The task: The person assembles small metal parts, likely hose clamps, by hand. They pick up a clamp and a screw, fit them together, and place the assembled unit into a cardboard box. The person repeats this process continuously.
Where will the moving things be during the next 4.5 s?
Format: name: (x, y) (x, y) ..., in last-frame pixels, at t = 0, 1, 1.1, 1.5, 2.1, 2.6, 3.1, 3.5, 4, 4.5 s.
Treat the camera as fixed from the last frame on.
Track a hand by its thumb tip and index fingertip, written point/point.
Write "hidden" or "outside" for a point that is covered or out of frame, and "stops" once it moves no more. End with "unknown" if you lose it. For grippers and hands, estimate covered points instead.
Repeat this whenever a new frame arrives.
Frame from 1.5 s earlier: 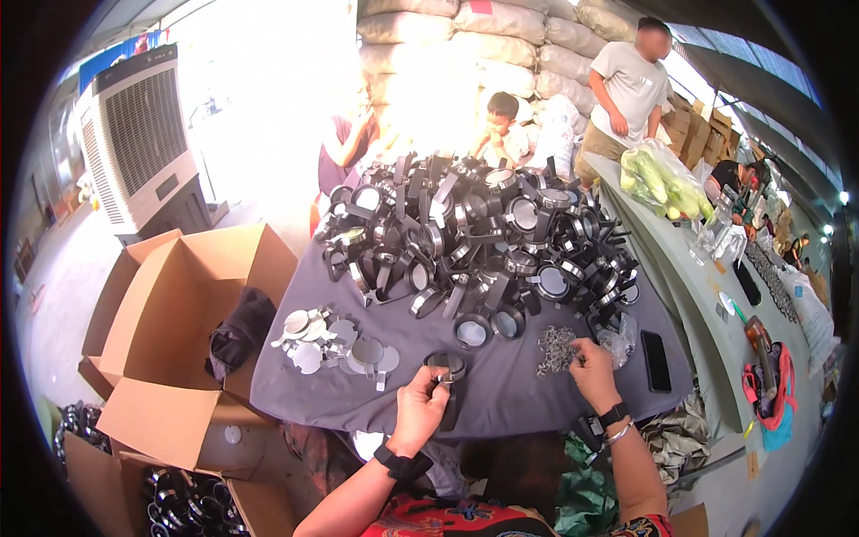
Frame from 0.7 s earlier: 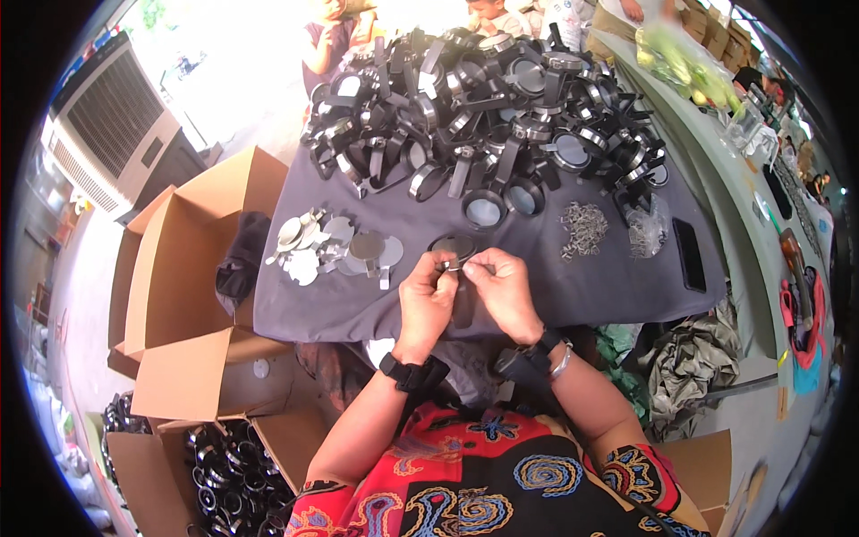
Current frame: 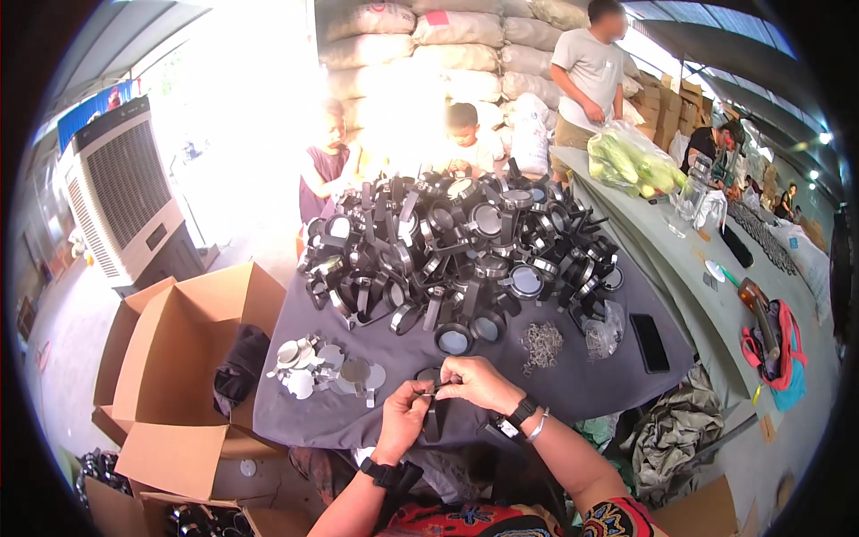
black handled ring with metal lid: (431, 385) (434, 379) (425, 379) (440, 392) (431, 392) (437, 401) (436, 395) (437, 397) (433, 393) (440, 395)
left hand: (428, 394)/(432, 389) (422, 391)/(412, 383) (409, 389)/(405, 387) (413, 397)/(410, 397) (431, 397)/(428, 397) (445, 411)/(431, 398) (444, 404)/(429, 396) stops
right hand: (439, 394)/(448, 381) (467, 386)/(464, 377) (468, 389)/(458, 383) (469, 401)/(468, 390) (446, 407)/(448, 397) (446, 403)/(447, 393) (440, 396)/(442, 388) stops

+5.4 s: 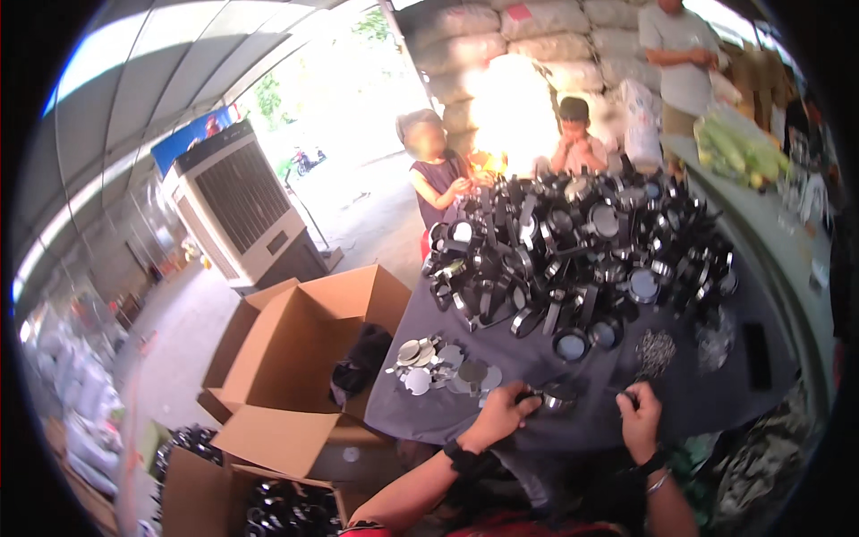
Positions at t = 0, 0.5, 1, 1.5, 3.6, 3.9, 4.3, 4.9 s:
black handled ring with metal lid: (552, 396) (547, 174) hidden hidden hidden hidden hidden hidden
black handled plastic ring: hidden hidden hidden hidden hidden (572, 375) (607, 394) (609, 396)
small flat black tool: (631, 399) (627, 400) (625, 403) (644, 385) hidden (628, 407) hidden hidden
left hand: (539, 395)/(532, 394) (543, 202)/(526, 194) (325, 359)/(323, 351) outside unknown
right hand: (621, 398)/(629, 397) (611, 403)/(619, 401) (624, 399)/(628, 396) (656, 371)/(657, 364) (589, 399)/(601, 390) (701, 408)/(720, 395) unknown

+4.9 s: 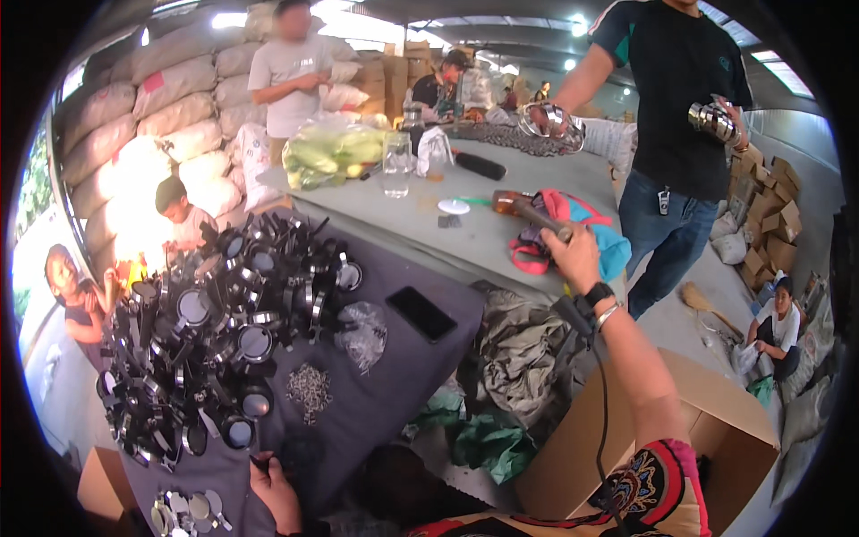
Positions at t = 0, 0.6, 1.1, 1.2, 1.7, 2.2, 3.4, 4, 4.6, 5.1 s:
red and blue fabric bag: (574, 234) (563, 211) (559, 191) (559, 191) (559, 191) (559, 191) (570, 190) (568, 196) (572, 209) (566, 201)
brown hammer-like tool: (532, 213) (531, 190) (525, 182) (525, 182) (525, 182) (525, 182) (525, 182) (525, 182) (525, 182) hidden
small bunch of steel bands: hidden hidden hidden hidden (449, 204) (500, 214) (502, 208) (503, 209) (500, 208) (494, 209)
left hand: (271, 461)/(271, 456) (264, 470)/(255, 459) (234, 481)/(205, 445) (248, 429)/(215, 378) (443, 209)/(411, 179) (500, 223)/(471, 192) (498, 230)/(473, 191) stops
right hand: (542, 233)/(556, 226) (552, 204)/(560, 200) (555, 200)/(570, 159) (533, 192)/(549, 148) (481, 246)/(492, 177) (528, 222)/(526, 206) (559, 234)/(565, 201) (559, 237)/(558, 218) (580, 220)/(580, 205) (545, 230)/(565, 184)

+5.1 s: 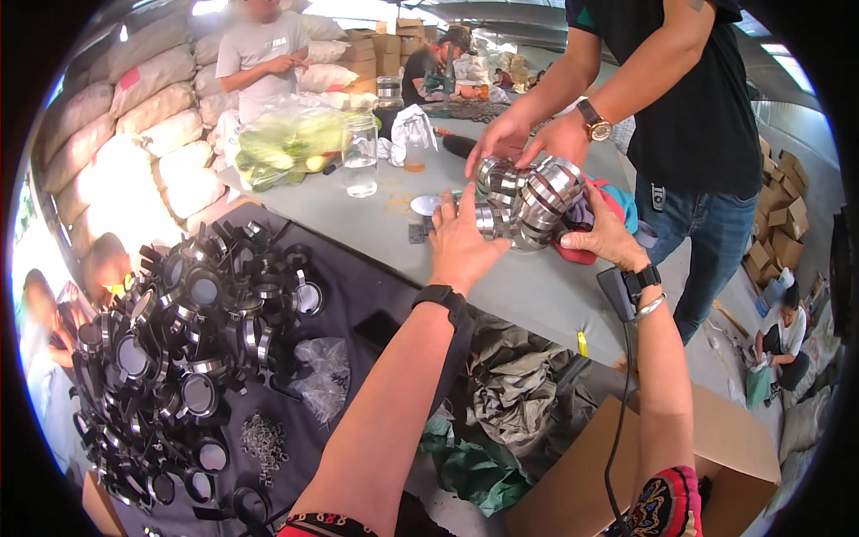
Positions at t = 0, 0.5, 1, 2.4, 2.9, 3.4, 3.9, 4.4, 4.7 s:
small bunch of steel bands: (491, 219) (502, 217) (541, 225) (471, 260) stops
bunch of tabbed metal discs: outside outside outside outside outside (169, 536) outside outside (178, 535)
left hand: (501, 245)/(463, 185) (513, 250)/(480, 186) (538, 259)/(506, 186) outside outside/(160, 535) outside/(161, 536) outside/(161, 531) outside/(143, 535) outside/(178, 529)
right hand: (558, 245)/(585, 182) (555, 206)/(581, 177) (576, 208)/(586, 191) (558, 157)/(555, 140) outside outside/(193, 526) outside/(188, 529) outside outside/(200, 536)

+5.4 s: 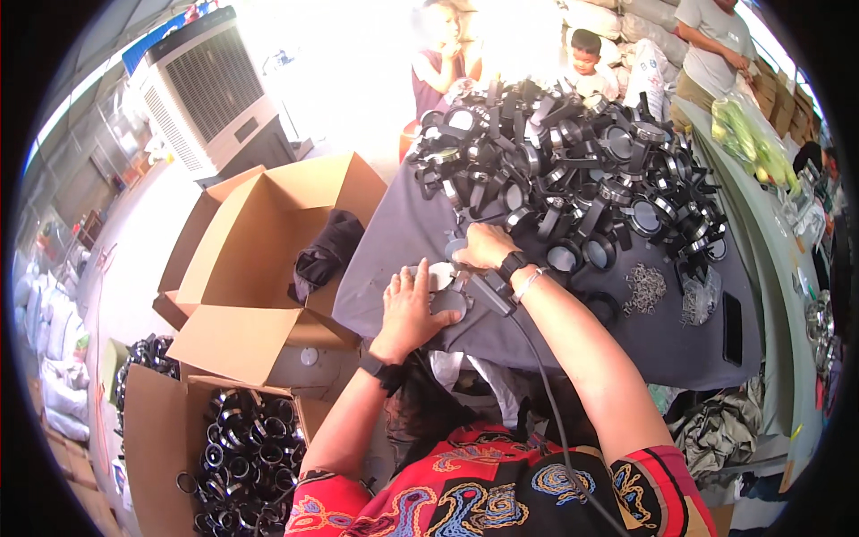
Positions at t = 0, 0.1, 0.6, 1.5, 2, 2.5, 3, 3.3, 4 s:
bunch of tabbed metal discs: (444, 273) (448, 274) (449, 270) (454, 271) (478, 266) (490, 255) (470, 383) hidden hidden
bunch of tabbed metal discs: (451, 305) (449, 307) (450, 302) (418, 275) (436, 296) (436, 296) (436, 296) (436, 296) (448, 304)
white woven sack: (479, 380) (479, 380) (479, 380) (479, 380) (479, 380) (479, 380) (449, 360) (445, 361) (474, 381)
left hand: (456, 317)/(418, 263) (456, 315)/(424, 263) (455, 308)/(426, 265) (463, 304)/(427, 259) (423, 318)/(402, 292) (454, 339)/(443, 325) (445, 398)/(445, 387) (434, 384)/(438, 372) (420, 264)/(409, 246)
right hand: (457, 257)/(473, 250) (456, 264)/(473, 258) (453, 269)/(467, 264) (443, 273)/(438, 262) (474, 251)/(477, 252) (491, 242)/(493, 236) (474, 386)/(481, 368) (476, 395)/(472, 381) (500, 306)/(495, 288)

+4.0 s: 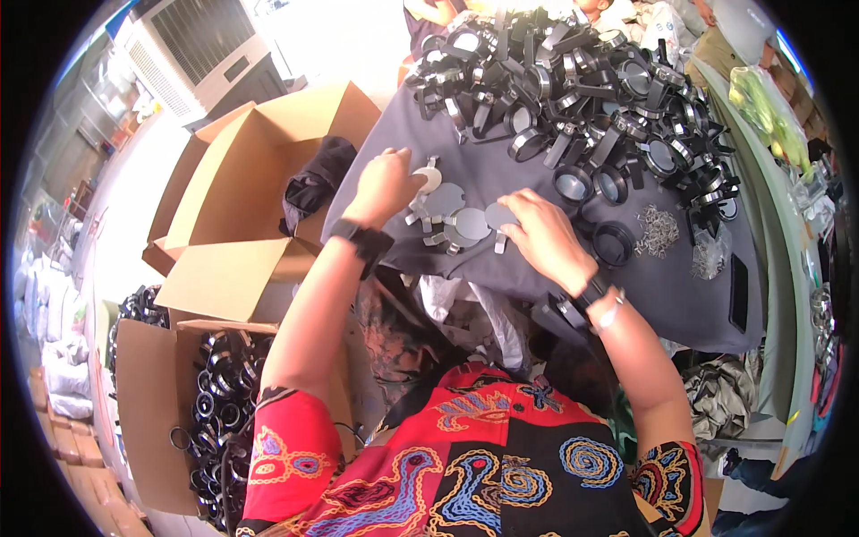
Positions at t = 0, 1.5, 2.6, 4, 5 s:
bunch of tabbed metal discs: (454, 215) (463, 221) (478, 229) (466, 313) hidden
white woven sack: (472, 311) (472, 311) (472, 311) (494, 327) (481, 313)
left hand: (420, 183)/(410, 165) (442, 229)/(432, 193) (457, 238)/(468, 218) (454, 320)/(470, 289) (483, 309)/(472, 307)
right hand: (507, 230)/(502, 211) (527, 238)/(508, 205) (454, 243)/(460, 214) (511, 338)/(515, 331) (525, 336)/(511, 310)

